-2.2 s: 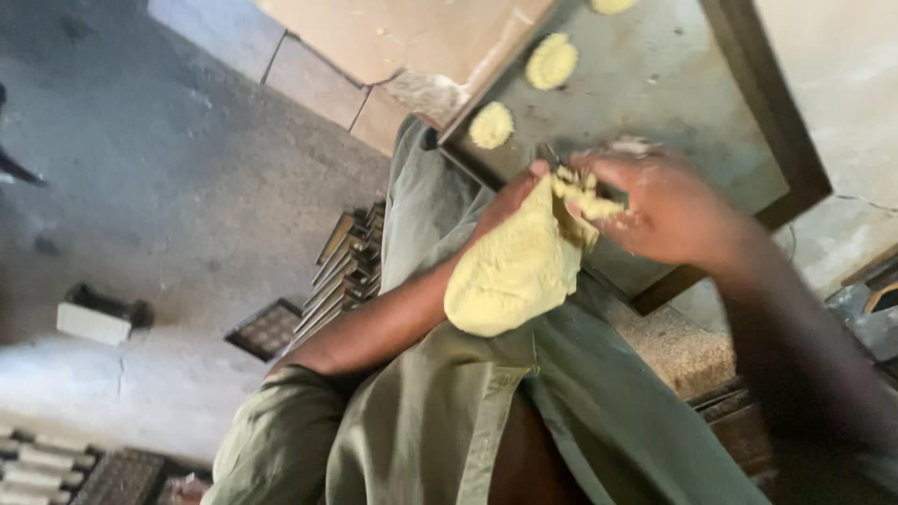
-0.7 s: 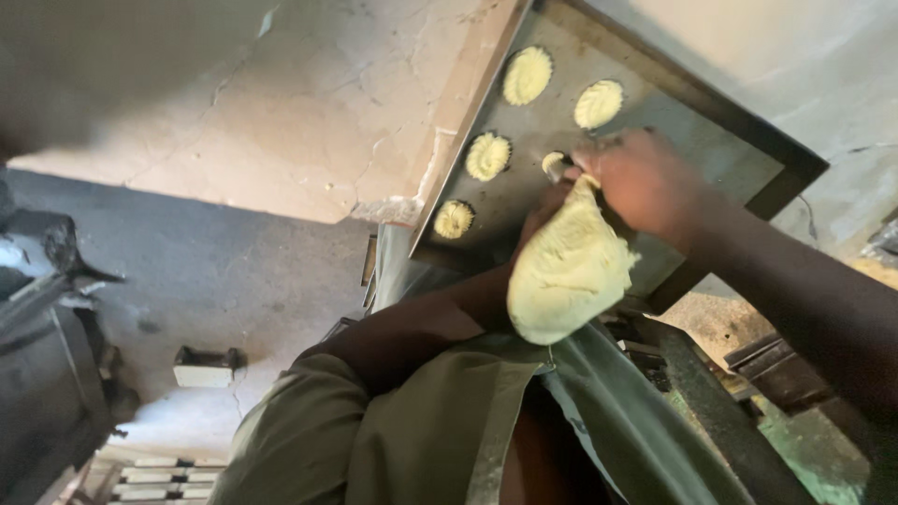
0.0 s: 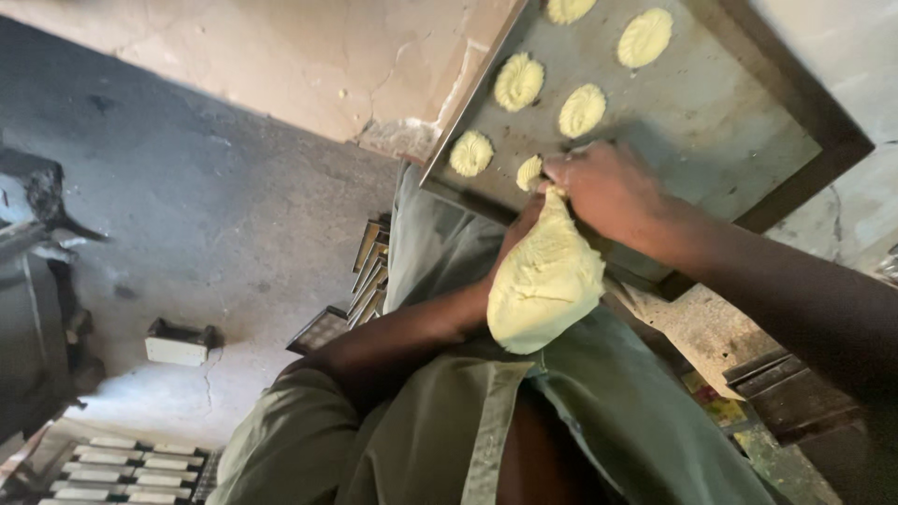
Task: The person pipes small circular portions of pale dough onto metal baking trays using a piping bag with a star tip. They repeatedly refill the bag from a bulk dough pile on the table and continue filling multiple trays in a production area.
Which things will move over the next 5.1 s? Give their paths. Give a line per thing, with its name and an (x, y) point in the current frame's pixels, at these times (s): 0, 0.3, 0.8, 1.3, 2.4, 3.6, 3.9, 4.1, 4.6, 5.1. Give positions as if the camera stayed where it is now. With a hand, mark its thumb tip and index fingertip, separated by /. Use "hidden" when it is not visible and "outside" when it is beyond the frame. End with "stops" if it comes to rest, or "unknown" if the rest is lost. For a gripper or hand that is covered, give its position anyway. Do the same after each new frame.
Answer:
lump of pale yellow dough: (546, 281) (529, 288) (593, 272) (674, 213) (589, 278) (661, 258) (706, 232) (714, 240) (648, 278) (624, 295)
metal star piping nozzle: (547, 174) (538, 190) (645, 183) (681, 102) (601, 179) (695, 180) (715, 133) (714, 145) (656, 186) (635, 209)
left hand: (540, 182)/(569, 195) (538, 201)/(565, 202) (635, 195)/(659, 219) (711, 112)/(736, 136) (597, 197)/(624, 209) (711, 187)/(723, 210) (737, 146)/(759, 172) (737, 142)/(764, 174) (673, 198)/(693, 226) (638, 223)/(663, 242)
right hand: (555, 175)/(562, 169) (572, 230)/(564, 181) (646, 230)/(656, 177) (715, 128)/(710, 99) (631, 213)/(608, 183) (691, 218)/(697, 180) (732, 163)/(741, 144) (721, 154)/(728, 154) (667, 187)/(668, 197) (654, 220)/(646, 207)

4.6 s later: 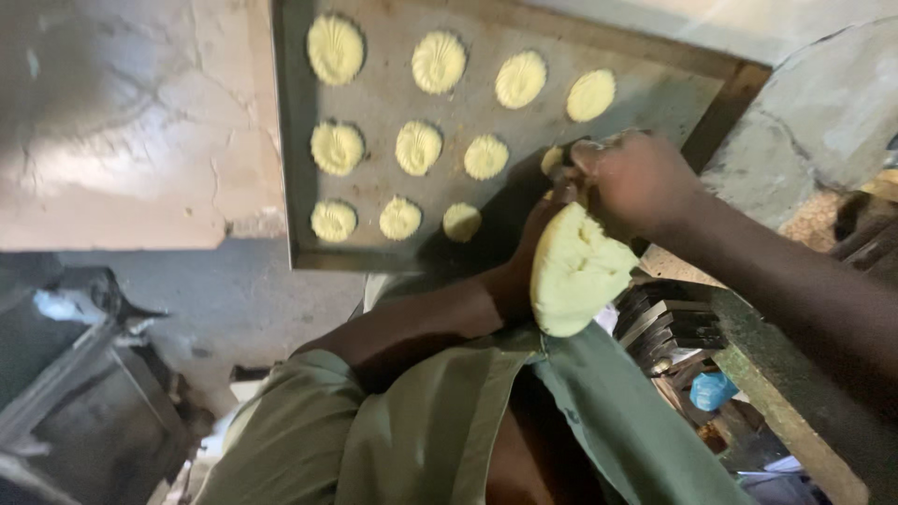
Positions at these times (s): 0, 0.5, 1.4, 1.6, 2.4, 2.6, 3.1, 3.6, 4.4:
lump of pale yellow dough: (578, 271) (557, 296) (585, 302) (610, 324) (655, 242) (671, 218) (648, 263) (635, 293) (621, 301)
metal star piping nozzle: (565, 168) (547, 202) (608, 227) (660, 250) (654, 144) (656, 117) (657, 168) (616, 196) (601, 214)
left hand: (582, 180)/(612, 203) (549, 218)/(582, 230) (603, 243)/(627, 236) (654, 261)/(670, 250) (678, 152)/(702, 165) (685, 126)/(710, 141) (660, 174)/(687, 197) (625, 217)/(662, 234) (598, 231)/(618, 227)
right hand: (579, 166)/(591, 170) (571, 207)/(565, 191) (637, 338)/(696, 301) (685, 313)/(711, 258) (693, 187)/(683, 162) (684, 124)/(684, 101) (680, 217)/(667, 176) (641, 203)/(648, 195) (609, 218)/(611, 209)

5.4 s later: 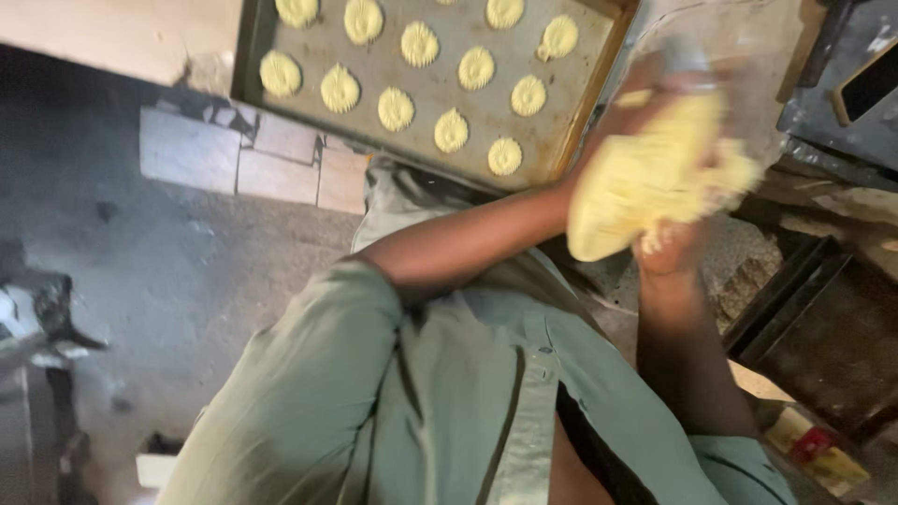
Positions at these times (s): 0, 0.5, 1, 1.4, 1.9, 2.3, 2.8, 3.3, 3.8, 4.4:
grey metal baking tray: (428, 45) (428, 45) (428, 45) (428, 45) (428, 45) (428, 45) (398, 83) (457, 366) (380, 443) (478, 497)
lump of pale yellow dough: (648, 175) (315, 158) (442, 163) (474, 180) (488, 196) (457, 196) (288, 132) (365, 200) (374, 203) (362, 247)
metal star piping nozzle: (683, 59) (324, 90) (506, 105) (518, 101) (468, 104) (426, 105) (373, 108) (438, 242) (439, 231) (441, 210)
left hand: (653, 65)/(701, 65) (354, 83)/(402, 101) (485, 129)/(508, 138) (519, 116)/(533, 119) (546, 147)/(562, 169) (520, 142)/(548, 202) (363, 109)/(387, 177) (438, 231)/(418, 275) (444, 234)/(430, 269) (421, 217)/(439, 263)
right hand: (758, 148)/(828, 117) (550, 74)/(613, 1) (510, 118)/(539, 40) (549, 123)/(552, 99) (570, 146)/(555, 83) (555, 166)/(584, 79) (499, 208)/(512, 211) (368, 469)/(381, 458) (307, 448)/(299, 452) (560, 393)/(559, 307)

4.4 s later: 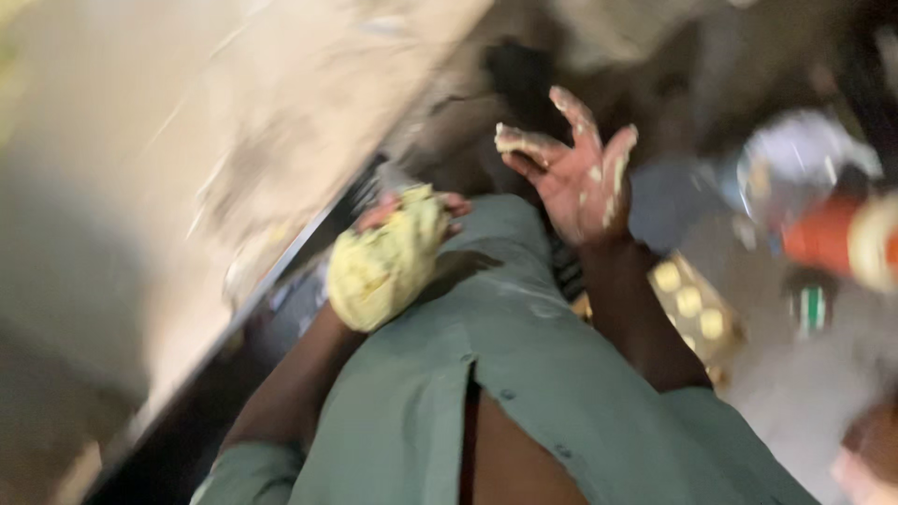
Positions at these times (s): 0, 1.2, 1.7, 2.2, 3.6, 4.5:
browned metal baking tray: hidden outside outside outside (281, 100) (281, 100)
lump of pale yellow dough: (386, 260) (203, 422) (175, 405) (185, 354) (323, 184) (317, 167)
metal star piping nozzle: (391, 177) (138, 393) (114, 363) (143, 301) (277, 136) (252, 158)
left hand: (387, 197)/(444, 204) (146, 397)/(168, 372) (121, 372)/(155, 348) (148, 309)/(183, 290) (278, 135)/(294, 128) (277, 152)/(287, 134)
right hand: (636, 154)/(558, 105) outside unknown

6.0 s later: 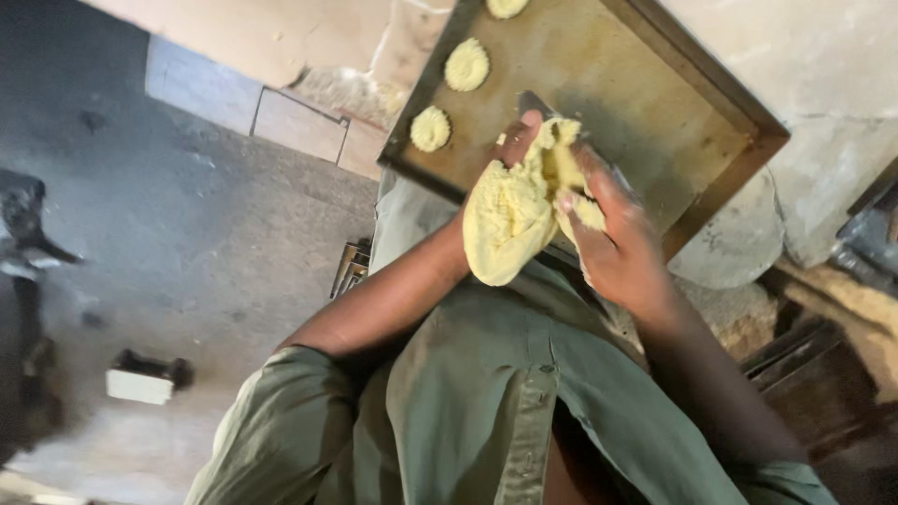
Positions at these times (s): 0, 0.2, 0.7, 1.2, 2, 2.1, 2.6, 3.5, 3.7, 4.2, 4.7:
lump of pale yellow dough: (514, 213) (519, 210) (568, 164) (538, 201) (499, 266) (501, 263) (513, 280) (617, 217) (606, 224) (584, 253) (543, 298)
metal star piping nozzle: (532, 105) (558, 125) (575, 70) (552, 116) (503, 174) (498, 177) (550, 175) (616, 125) (608, 129) (578, 169) (537, 209)
left hand: (539, 130)/(567, 148) (563, 138)/(582, 160) (600, 89)/(616, 99) (562, 143)/(578, 152) (515, 202)/(533, 207) (508, 205)/(527, 207) (554, 193)/(569, 201) (628, 117)/(647, 159) (619, 132)/(636, 174) (579, 166)/(601, 201) (538, 208)/(561, 229)
right hand: (573, 198)/(587, 148) (594, 166)/(605, 123) (617, 89)/(620, 76) (584, 143)/(578, 127) (518, 172)/(516, 177) (504, 173)/(506, 169) (528, 266)/(534, 210) (633, 142)/(638, 120) (632, 158)/(636, 143) (580, 181)/(586, 173) (547, 220)/(549, 207)

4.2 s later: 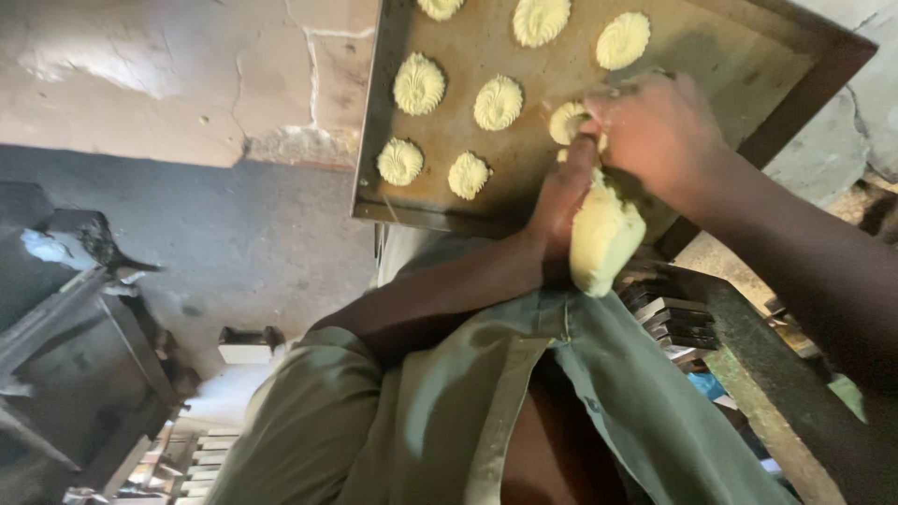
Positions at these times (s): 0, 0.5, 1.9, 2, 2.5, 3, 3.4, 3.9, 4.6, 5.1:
lump of pale yellow dough: (603, 236) (565, 282) (692, 177) (693, 194) (650, 218) (618, 259) (605, 266) (587, 282) (650, 265) (722, 204)
metal star piping nozzle: (586, 129) (546, 181) (685, 64) (686, 76) (635, 122) (623, 171) (593, 179) (586, 194) (687, 199) (726, 102)
left hand: (585, 132)/(618, 169) (546, 185)/(577, 202) (710, 74)/(724, 118) (700, 81)/(726, 119) (646, 138)/(667, 156) (626, 179)/(644, 206) (599, 190)/(616, 210) (588, 205)/(612, 205) (689, 210)/(702, 235) (750, 115)/(756, 138)
right hand: (592, 141)/(600, 125) (560, 192)/(561, 173) (721, 97)/(724, 61) (711, 103)/(712, 69) (679, 140)/(674, 148) (653, 205)/(641, 168) (627, 203)/(616, 186) (631, 252)/(618, 203) (686, 237)/(719, 203) (756, 152)/(760, 130)

